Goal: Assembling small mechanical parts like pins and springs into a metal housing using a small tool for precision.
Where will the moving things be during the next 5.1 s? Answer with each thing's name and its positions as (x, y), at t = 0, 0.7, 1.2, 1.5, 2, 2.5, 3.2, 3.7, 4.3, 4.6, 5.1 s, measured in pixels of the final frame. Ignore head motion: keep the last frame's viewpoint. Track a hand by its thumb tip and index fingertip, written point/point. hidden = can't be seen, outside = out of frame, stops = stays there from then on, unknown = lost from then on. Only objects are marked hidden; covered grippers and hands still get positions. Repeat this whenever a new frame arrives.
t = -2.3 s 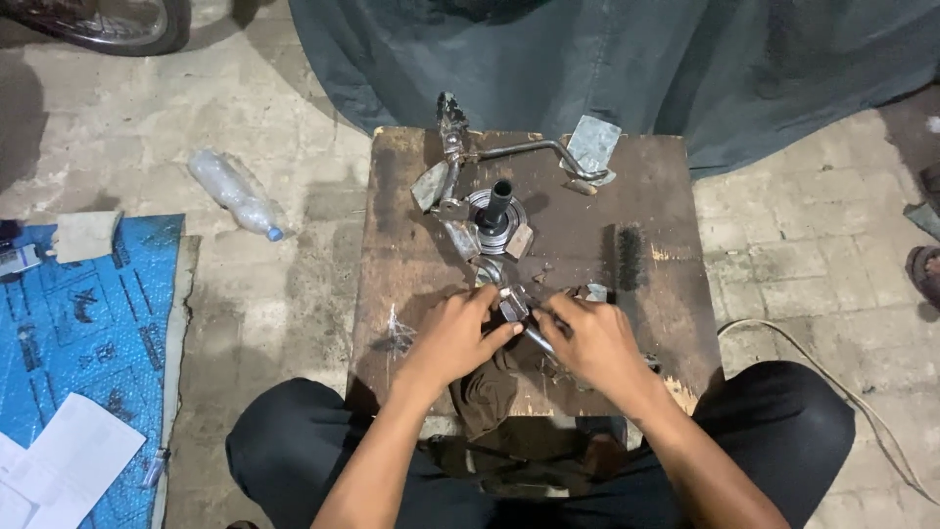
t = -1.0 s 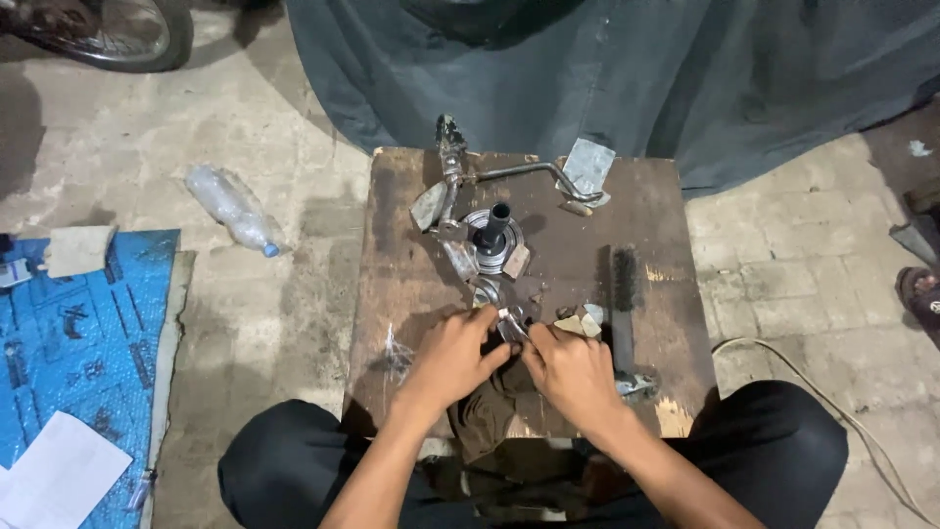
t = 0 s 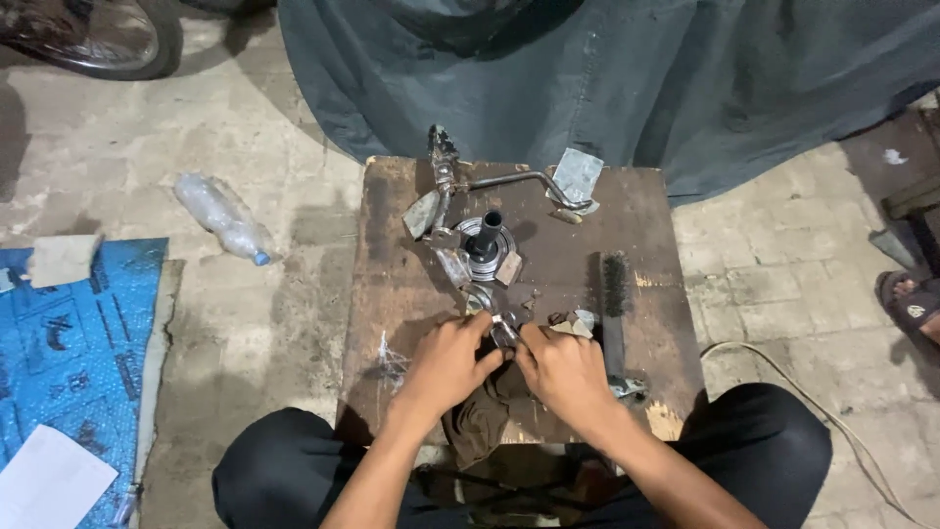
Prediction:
left hand: (498, 356)/(485, 338) (499, 353)/(486, 338) (502, 351)/(489, 336) (502, 351)/(489, 338) (503, 348)/(500, 320) (498, 348)/(505, 313) (502, 347)/(504, 315) (499, 346)/(501, 314) (499, 345)/(500, 314) (497, 346)/(500, 321) (498, 345)/(501, 322)
right hand: (525, 349)/(537, 360) (528, 342)/(542, 353) (529, 342)/(540, 354) (532, 341)/(542, 356) (530, 339)/(542, 352) (527, 337)/(537, 351) (531, 327)/(531, 330) (526, 327)/(524, 333) (522, 328)/(525, 337) (524, 329)/(528, 343) (526, 329)/(525, 334)

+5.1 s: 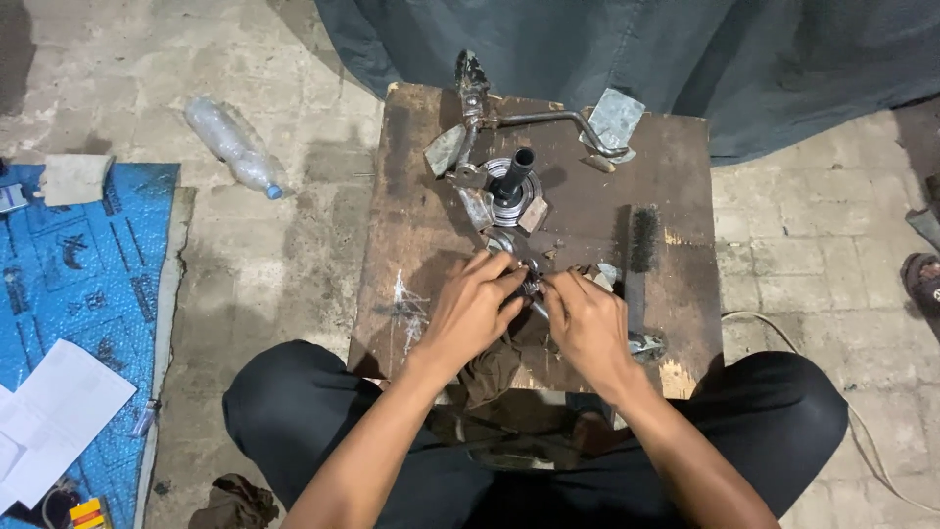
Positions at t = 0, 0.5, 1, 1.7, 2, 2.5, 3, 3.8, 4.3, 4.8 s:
right hand: (549, 287)/(546, 293) (548, 285)/(544, 294) (548, 285)/(547, 293) (547, 278)/(546, 286) (553, 269)/(550, 267) (557, 264)/(564, 273) (553, 258)/(573, 262) (553, 267)/(571, 270) (557, 272)/(578, 280) (559, 273)/(580, 278)

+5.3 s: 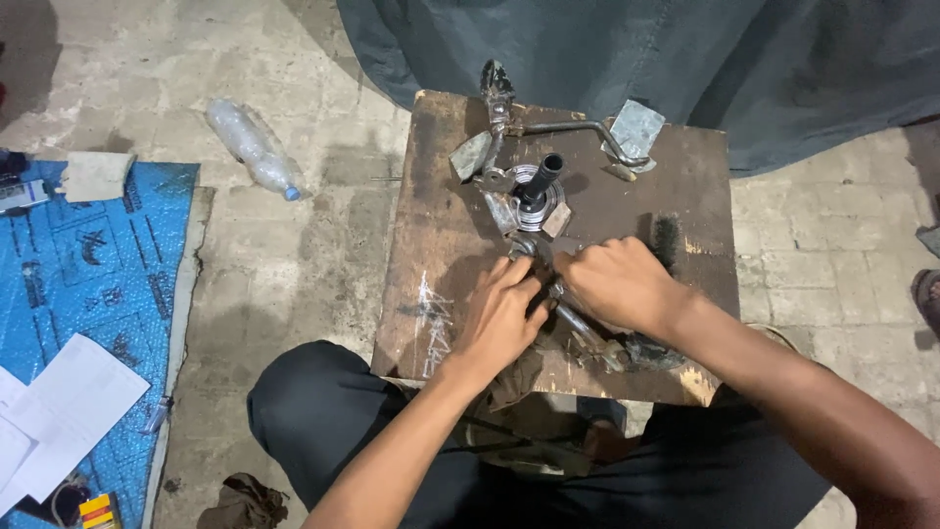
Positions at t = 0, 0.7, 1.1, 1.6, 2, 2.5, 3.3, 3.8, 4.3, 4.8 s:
left hand: (541, 307)/(534, 300) (542, 307)/(532, 303) (540, 304)/(530, 302) (541, 305)/(537, 295) (541, 309)/(540, 282) (540, 306)/(533, 284) (539, 308)/(533, 299) (542, 310)/(534, 296) (531, 288)/(534, 256) (520, 282)/(523, 280)
right hand: (579, 278)/(592, 286) (582, 273)/(587, 270) (584, 276)/(588, 269) (582, 275)/(582, 270) (584, 283)/(588, 284) (577, 282)/(588, 279) (575, 283)/(593, 289) (574, 274)/(583, 271) (584, 296)/(593, 295) (562, 301)/(569, 307)

